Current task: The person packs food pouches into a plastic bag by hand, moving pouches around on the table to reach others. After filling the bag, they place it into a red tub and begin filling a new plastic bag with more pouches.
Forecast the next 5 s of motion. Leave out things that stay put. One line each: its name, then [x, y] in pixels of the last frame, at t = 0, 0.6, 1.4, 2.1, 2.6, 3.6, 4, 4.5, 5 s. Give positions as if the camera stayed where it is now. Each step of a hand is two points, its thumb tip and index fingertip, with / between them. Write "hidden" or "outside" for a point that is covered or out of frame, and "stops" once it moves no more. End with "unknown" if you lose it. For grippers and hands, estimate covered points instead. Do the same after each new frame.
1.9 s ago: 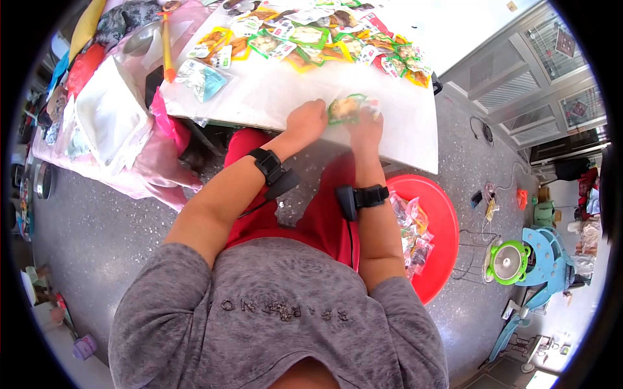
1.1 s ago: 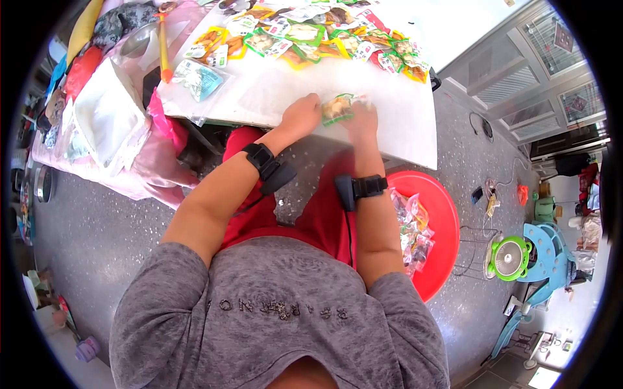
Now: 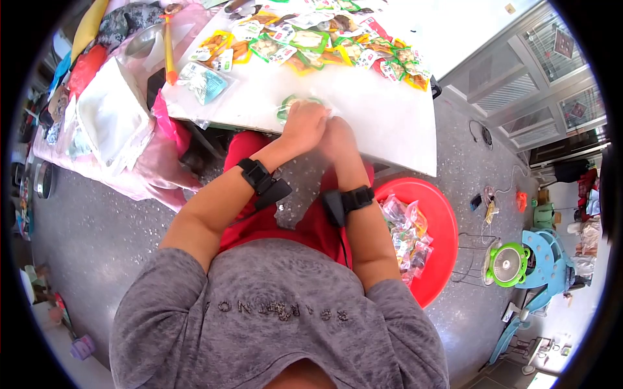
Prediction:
clear plastic zip bag: [297, 105] [292, 94] [299, 106] [302, 108] stops
green and white food pouch: [297, 107] [287, 92] [292, 100] stops
green and white food pouch: [272, 49] [272, 49] [266, 45] [315, 73] [338, 112] [344, 176] [344, 185] [354, 138] [369, 147]
left hand: [323, 118]/[325, 113] [320, 116]/[320, 114] [272, 60]/[272, 56] [297, 61]/[300, 60] [340, 158]/[352, 145] [328, 168]/[332, 157] [339, 196]/[346, 192] [359, 150]/[364, 140] [326, 134]/[319, 127]
right hand: [315, 130]/[317, 123] [305, 120]/[305, 110] [336, 120]/[335, 118] [347, 109]/[345, 106] [351, 128]/[347, 118] [361, 165]/[356, 161] [374, 160]/[365, 156] [367, 158]/[367, 148] [379, 160]/[377, 152]

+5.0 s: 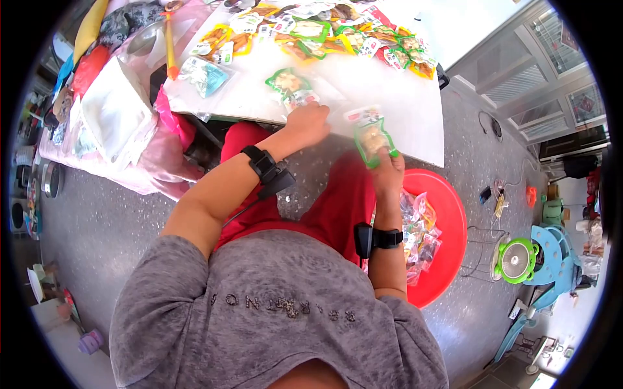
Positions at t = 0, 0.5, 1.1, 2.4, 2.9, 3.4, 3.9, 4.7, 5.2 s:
clear plastic zip bag: [304, 97] [302, 90] [295, 76] [304, 82] [319, 89] [317, 96] [323, 94] [318, 93] [318, 93]
green and white food pouch: [293, 88] [293, 88] [279, 74] [293, 78] [306, 88] [298, 92] stops
green and white food pouch: [373, 136] [348, 124] [314, 88] [314, 81] [321, 82] [319, 86] stops
green and white food pouch: [397, 57] [397, 57] [397, 57] [397, 57] [397, 57] [397, 57] [397, 57] [396, 55] [396, 71]
left hand: [328, 123]/[321, 116] [329, 112]/[324, 111] [326, 105]/[322, 101] [332, 109]/[329, 109] [295, 72]/[292, 71] [272, 56]/[273, 48] [301, 62]/[301, 61] [288, 63]/[288, 61] [282, 81]/[281, 77]
right hand: [383, 149]/[381, 141] [360, 130]/[357, 123] [327, 112]/[327, 105] [333, 96]/[325, 94] [332, 95]/[335, 91] [356, 116]/[354, 110] [360, 111]/[359, 108] [397, 63]/[396, 62] [413, 73]/[411, 72]

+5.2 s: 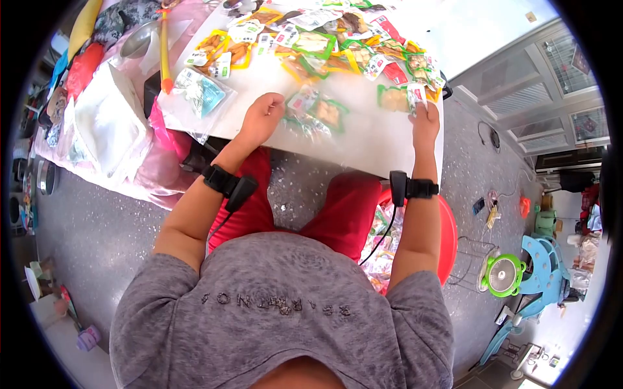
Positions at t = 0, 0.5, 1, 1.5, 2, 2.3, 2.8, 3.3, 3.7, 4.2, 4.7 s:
green and white food pouch: [402, 98] [360, 161] [379, 176] [390, 172] [391, 169] [376, 163] [336, 128] [312, 137] [308, 132] [301, 129] [298, 129]
left hand: [282, 107]/[282, 101] [348, 166]/[352, 153] [346, 157]/[342, 143] [346, 158]/[338, 147] [347, 149]/[342, 147] [348, 144]/[343, 144] [354, 153]/[350, 145] [341, 164]/[339, 156] [331, 165]/[328, 161] [329, 166]/[326, 163] [324, 165]/[319, 163]
right hand: [420, 104]/[418, 102] [384, 161]/[378, 155] [390, 178]/[389, 167] [400, 177]/[400, 167] [400, 175]/[401, 166] [385, 168]/[384, 158] [351, 140]/[346, 132] [345, 157]/[340, 149] [331, 146]/[327, 148] [321, 135]/[315, 130] [319, 137]/[315, 122]

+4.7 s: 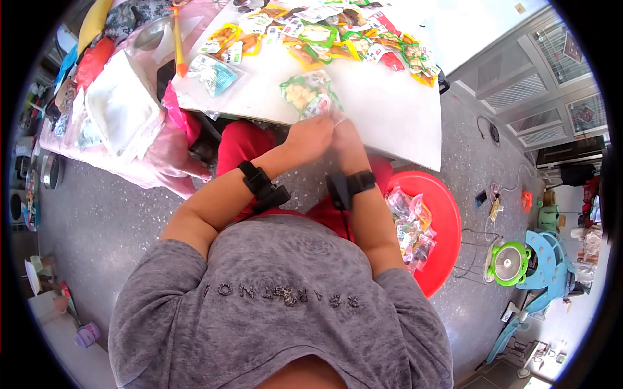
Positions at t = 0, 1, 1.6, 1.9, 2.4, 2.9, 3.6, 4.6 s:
clear plastic zip bag: [314, 99] [317, 104] [303, 107] [310, 131] [333, 165] [376, 214] [421, 230] [396, 220]
green and white food pouch: [319, 87] [310, 90] [291, 123] [304, 137] [305, 160] [326, 191] hidden hidden
green and white food pouch: [306, 98] [302, 94] [302, 101] [315, 118] [316, 146] [335, 186] hidden hidden
left hand: [330, 132]/[325, 130] [305, 121]/[315, 112] [285, 69]/[301, 67] [279, 83]/[295, 77] [285, 109]/[298, 113] [320, 153]/[330, 153] [279, 142]/[282, 141] [264, 138]/[267, 137]
right hand: [325, 107]/[321, 96] [358, 127]/[361, 122] [344, 101]/[345, 92] [350, 109]/[351, 112] [334, 154]/[337, 150] [351, 201]/[358, 186] [429, 224]/[430, 226] [389, 199]/[390, 196]

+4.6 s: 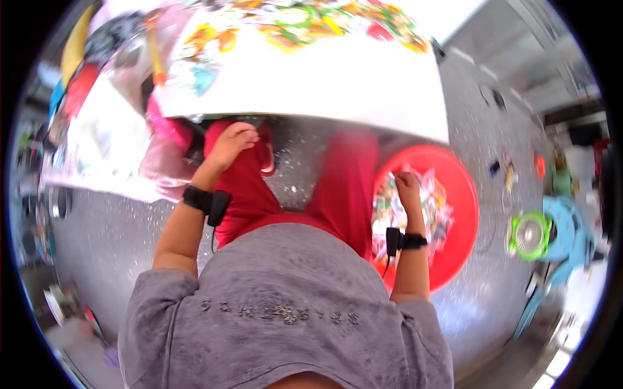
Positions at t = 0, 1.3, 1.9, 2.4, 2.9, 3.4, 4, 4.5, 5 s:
clear plastic zip bag: hidden [100, 130] [228, 95] [258, 93] [249, 95] [242, 96] [247, 91] [246, 89] [242, 80]
left hand: [250, 132]/[254, 130] [103, 137]/[104, 136] [233, 128]/[231, 125] [226, 107]/[227, 103] [278, 93]/[271, 95] [278, 99]/[275, 103] [279, 100]/[280, 101] [277, 98]/[277, 99] [251, 72]/[247, 71]
right hand: [397, 179]/[398, 176] [338, 148]/[338, 141] [313, 99]/[305, 99] [289, 99]/[286, 100] [282, 106]/[281, 105] [275, 105]/[273, 105] [284, 91]/[281, 96] [283, 91]/[280, 98] [284, 82]/[282, 88]

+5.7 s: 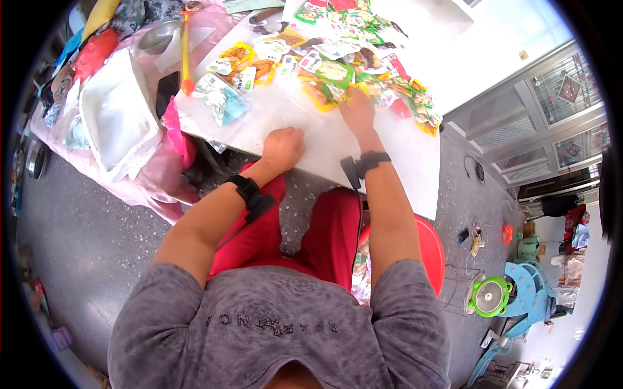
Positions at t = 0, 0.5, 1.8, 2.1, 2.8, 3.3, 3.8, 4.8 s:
clear plastic zip bag: [277, 122] [279, 122] [297, 140] [295, 143] [301, 141] [307, 138] [317, 144] [300, 141]
yellow and white food pouch: [368, 93] [373, 103] [364, 164] [362, 174] [331, 151] [312, 137] [321, 144] [321, 144]
yellow and white food pouch: [316, 91] [316, 91] [316, 91] [316, 91] [316, 91] [316, 91] [319, 94] [345, 149]
left hand: [299, 140]/[297, 140] [300, 139]/[297, 139] [334, 155]/[330, 154] [333, 158]/[329, 157] [333, 158]/[330, 156] [322, 130]/[317, 125] [315, 95]/[312, 94] [335, 161]/[339, 159]
right hand: [344, 100]/[350, 95] [372, 117]/[372, 116] [359, 165]/[359, 158] [364, 172]/[362, 166] [345, 156]/[342, 160] [350, 150]/[351, 143] [352, 152]/[355, 146] [363, 165]/[356, 157]

